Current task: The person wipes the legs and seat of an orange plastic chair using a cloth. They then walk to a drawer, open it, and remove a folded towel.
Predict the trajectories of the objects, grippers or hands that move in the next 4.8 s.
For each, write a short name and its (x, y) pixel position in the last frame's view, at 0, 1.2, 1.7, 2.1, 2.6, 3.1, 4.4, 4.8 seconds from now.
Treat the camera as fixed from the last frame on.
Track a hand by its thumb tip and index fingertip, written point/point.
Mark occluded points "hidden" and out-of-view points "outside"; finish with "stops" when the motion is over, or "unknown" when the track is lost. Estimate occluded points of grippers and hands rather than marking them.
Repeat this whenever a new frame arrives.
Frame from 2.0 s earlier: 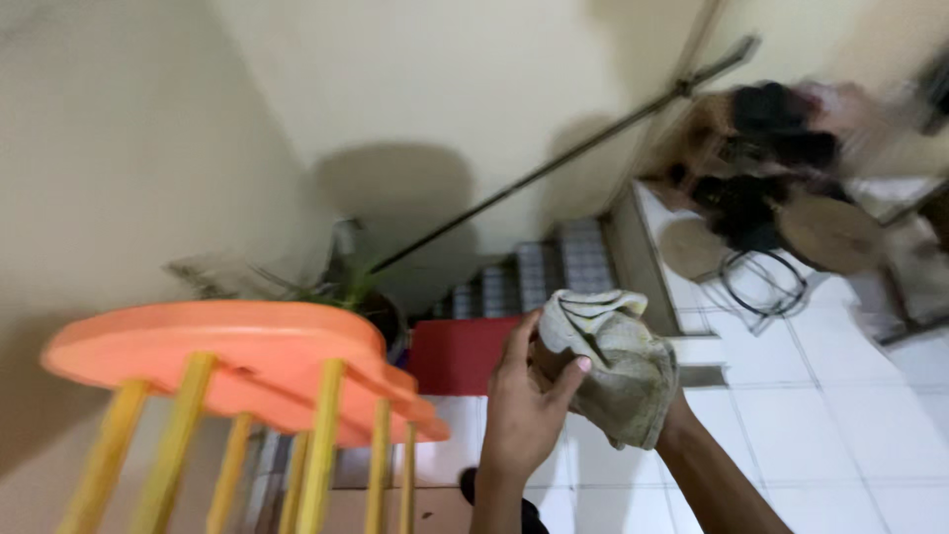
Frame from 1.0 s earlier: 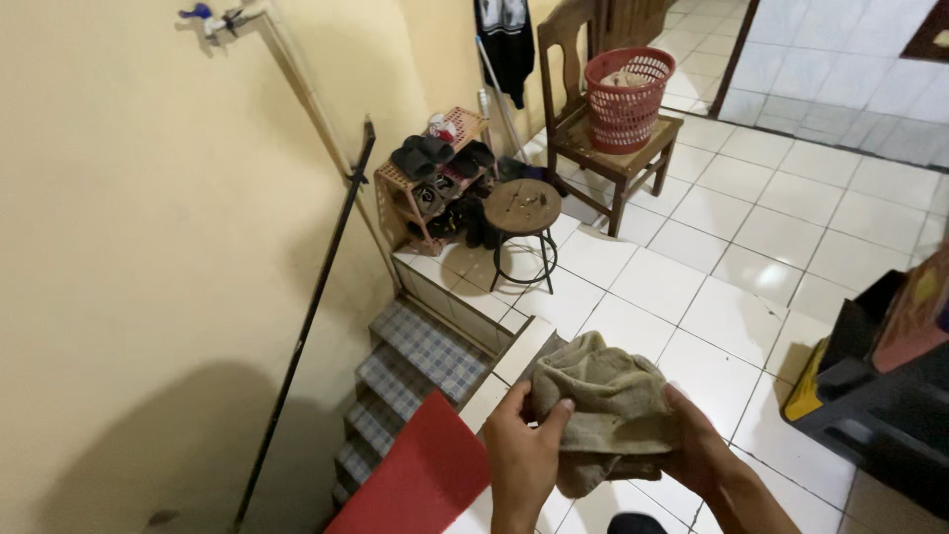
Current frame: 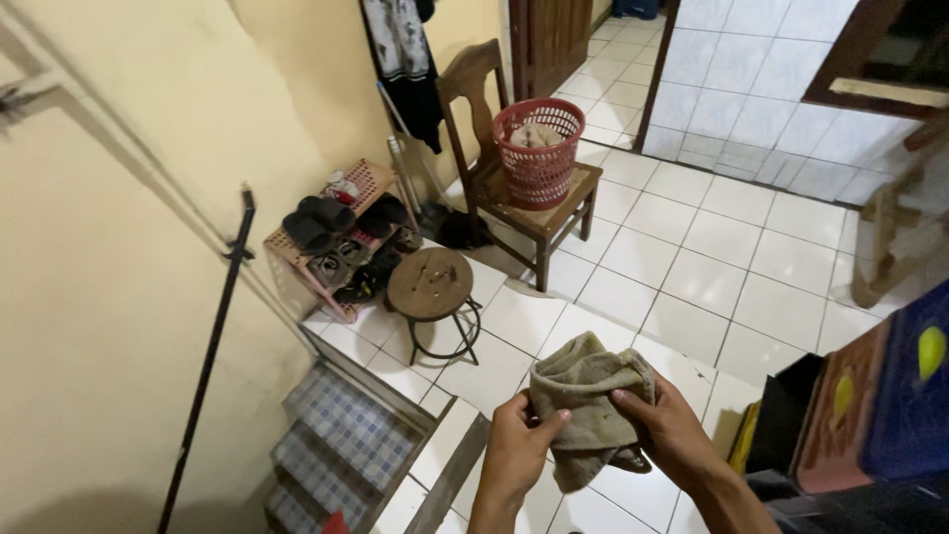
olive-grey wiping cloth: (590, 403) (518, 277) (491, 249) (494, 253) (505, 277) (505, 277) hidden hidden
left hand: (568, 412)/(565, 398) (502, 288)/(496, 288) (479, 265)/(473, 263) (482, 267)/(475, 266) (499, 258)/(495, 258) (598, 243)/(597, 240) (922, 348)/(927, 359) outside
right hand: (617, 386)/(611, 373) (545, 270)/(540, 272) (513, 247)/(507, 240) (517, 252)/(509, 241) (555, 264)/(552, 253) (661, 254)/(660, 240) (935, 408)/(928, 404) outside/(935, 454)

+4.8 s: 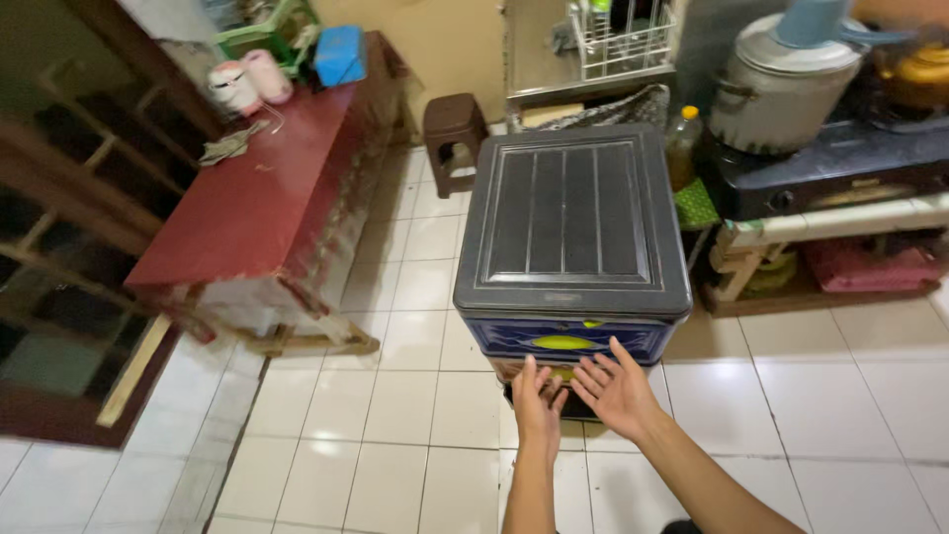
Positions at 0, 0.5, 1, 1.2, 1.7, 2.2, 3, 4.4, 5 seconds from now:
blue-front plastic drawer: (565, 340) (572, 327) (567, 326) (567, 324) (567, 314) (565, 319) (566, 323) (546, 375) (551, 393)
left hand: (525, 361)/(536, 361) (546, 319)/(540, 335) (541, 314)/(533, 324) (543, 315)/(526, 335) (548, 306)/(569, 317) (539, 302)/(544, 323) (525, 308)/(527, 317) (515, 371)/(516, 375) (515, 387)/(517, 391)
right hand: (614, 341)/(593, 354) (606, 319)/(597, 337) (602, 314)/(586, 332) (602, 312)/(589, 334) (601, 305)/(598, 329) (606, 315)/(604, 333) (649, 310)/(644, 315) (640, 371)/(635, 378) (651, 390)/(646, 403)

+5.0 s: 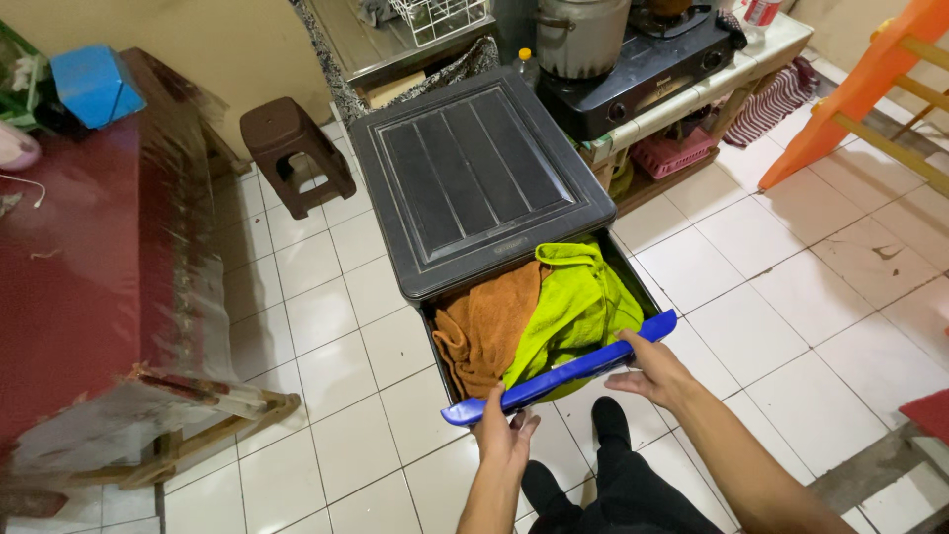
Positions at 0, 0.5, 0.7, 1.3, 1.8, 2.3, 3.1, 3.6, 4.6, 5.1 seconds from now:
orange towel: (483, 329) (483, 329) (483, 329) (483, 329) (481, 315) (481, 325) (481, 336) (504, 332) (525, 350) (511, 337)
lime green cloth: (575, 309) (565, 306) (568, 303) (564, 300) (579, 290) (576, 298) (596, 294) stops
left hand: (501, 387)/(502, 391) (541, 365)/(525, 346) (537, 349)/(510, 314) (528, 336)/(493, 306) (505, 333)/(495, 328) (508, 351)/(503, 354) (535, 386)/(519, 372) (539, 407)/(485, 340) (530, 400)/(464, 345) (523, 357)/(491, 323)
right hand: (621, 331)/(617, 345) (569, 306)/(585, 254) (553, 328)/(551, 269) (567, 312)/(571, 301) (551, 329)/(541, 296) (555, 333)/(549, 285) (534, 371)/(491, 321) (536, 332)/(526, 304) (578, 343)/(564, 341) (564, 331)/(550, 288)

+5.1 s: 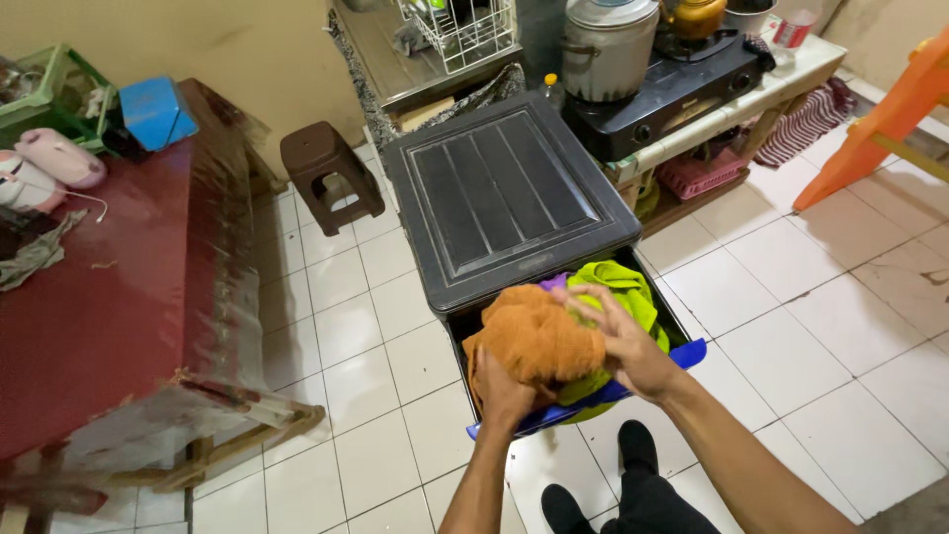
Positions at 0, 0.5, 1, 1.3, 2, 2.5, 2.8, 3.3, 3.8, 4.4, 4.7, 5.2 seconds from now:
orange towel: (534, 341) (524, 328) (500, 322) (442, 322) (275, 295) (496, 270) (623, 272) (755, 284) (745, 316) (664, 330) (656, 333) (634, 332)
lime green cloth: (620, 301) (620, 301) (609, 300) (605, 303) (610, 307) (657, 325) (657, 325) (600, 331) (614, 346) (573, 361) (569, 359) (549, 358)
purple cloth: (555, 282) (555, 282) (555, 293) (555, 298) (526, 309) (521, 328) (517, 346) stops
left hand: (547, 365)/(515, 331) (504, 326)/(496, 292) (481, 296)/(469, 267) (405, 309)/(401, 260) (123, 287)/(106, 233) (446, 243)/(396, 202) (590, 288)/(537, 228) (593, 370)/(571, 324) (605, 344)/(597, 315) (586, 387)/(597, 363) (582, 421)/(591, 376) (550, 406)/(559, 380)
right hand: (587, 337)/(573, 295) (565, 354)/(573, 292) (583, 353)/(574, 313) (586, 351)/(568, 310) (550, 366)/(533, 333) (555, 351)/(556, 278) (658, 290)/(657, 239) (845, 285)/(833, 253) (797, 318)/(810, 276) (681, 335)/(707, 283) (680, 335)/(704, 285) (650, 342)/(676, 290)

